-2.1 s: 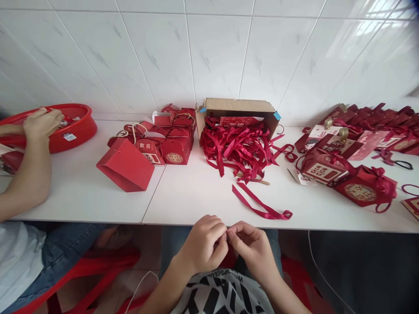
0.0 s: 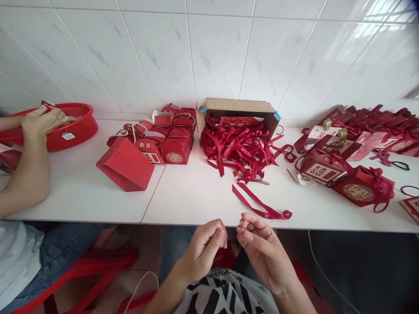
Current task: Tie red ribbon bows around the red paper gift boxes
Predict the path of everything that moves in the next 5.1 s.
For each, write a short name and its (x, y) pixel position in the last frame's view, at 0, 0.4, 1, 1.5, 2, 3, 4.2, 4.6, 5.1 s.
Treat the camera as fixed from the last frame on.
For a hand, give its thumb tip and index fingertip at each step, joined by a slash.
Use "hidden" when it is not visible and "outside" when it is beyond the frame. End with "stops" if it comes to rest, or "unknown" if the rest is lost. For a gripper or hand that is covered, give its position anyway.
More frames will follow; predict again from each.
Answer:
left hand: (221, 232)/(222, 250) (227, 239)/(229, 250) (224, 238)/(225, 249) (220, 237)/(216, 251) (211, 227)/(209, 239) (229, 234)/(235, 238) (198, 223)/(201, 225) (125, 202)/(130, 201) (125, 160)/(102, 161)
right hand: (245, 234)/(245, 216) (236, 237)/(244, 237) (231, 240)/(246, 245) (232, 240)/(247, 245) (254, 222)/(264, 222) (236, 248)/(247, 246) (239, 254)/(248, 253) (249, 232)/(251, 245) (252, 227)/(245, 229)

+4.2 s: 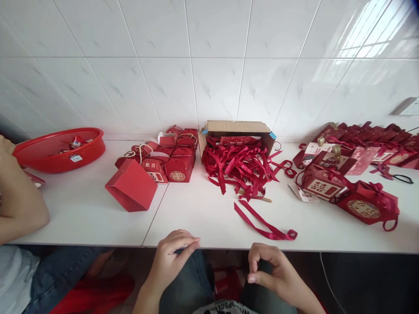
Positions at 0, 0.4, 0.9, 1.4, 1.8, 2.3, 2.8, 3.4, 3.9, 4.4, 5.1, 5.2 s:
plain red paper gift box: (132, 186) (132, 186) (135, 184) (169, 199) (211, 219) (213, 222) (220, 221) (229, 222) stops
white printed folded card: hidden hidden hidden hidden hidden hidden (277, 160) (257, 203) (261, 203) (238, 210) (229, 216) (229, 216)
left hand: (201, 243)/(204, 246) (131, 222)/(135, 220) (133, 180)/(112, 181) (157, 194)/(155, 192) (196, 207)/(195, 199) (197, 210)/(202, 207) (205, 208)/(206, 205) (216, 206)/(216, 203) (213, 207)/(218, 202) (213, 208)/(218, 202) (219, 208)/(218, 206) (219, 207)/(218, 206)
right hand: (244, 278)/(254, 277) (254, 253)/(257, 268) (256, 248)/(250, 251) (304, 199)/(302, 198) (261, 160)/(263, 160) (259, 155)/(262, 155) (288, 161)/(290, 153) (283, 199)/(276, 190) (285, 204)/(282, 193) (255, 205)/(244, 197) (234, 208)/(233, 207) (234, 209)/(232, 207)

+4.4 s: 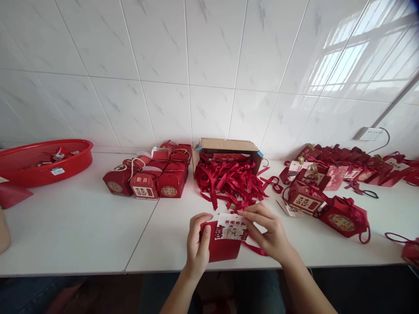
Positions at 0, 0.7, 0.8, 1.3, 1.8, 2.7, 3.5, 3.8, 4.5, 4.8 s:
plain red paper gift box: (221, 242) (221, 243) (222, 243) (223, 239) (212, 241) (212, 242) (213, 241) (213, 241) (222, 227) (222, 227)
white printed folded card: (232, 227) (223, 234) (223, 234) (223, 231) (211, 234) (211, 235) (211, 233) (212, 233) (222, 212) (222, 212)
red satin ribbon: hidden hidden hidden hidden hidden (238, 189) (262, 183) (264, 212) (271, 285) (251, 294)
left hand: (207, 225)/(212, 219) (213, 225)/(212, 224) (213, 225)/(212, 223) (211, 225)/(211, 223) (199, 228)/(197, 227) (200, 228)/(198, 227) (201, 227)/(196, 225) (202, 227)/(197, 224) (216, 228)/(212, 211) (230, 272)/(241, 268)
right hand: (247, 221)/(237, 213) (228, 225)/(226, 224) (227, 226)/(225, 224) (224, 225)/(223, 223) (238, 186)/(239, 189) (239, 193)/(237, 188) (265, 187)/(265, 185) (279, 218)/(277, 221) (270, 252)/(271, 254) (252, 281)/(245, 272)

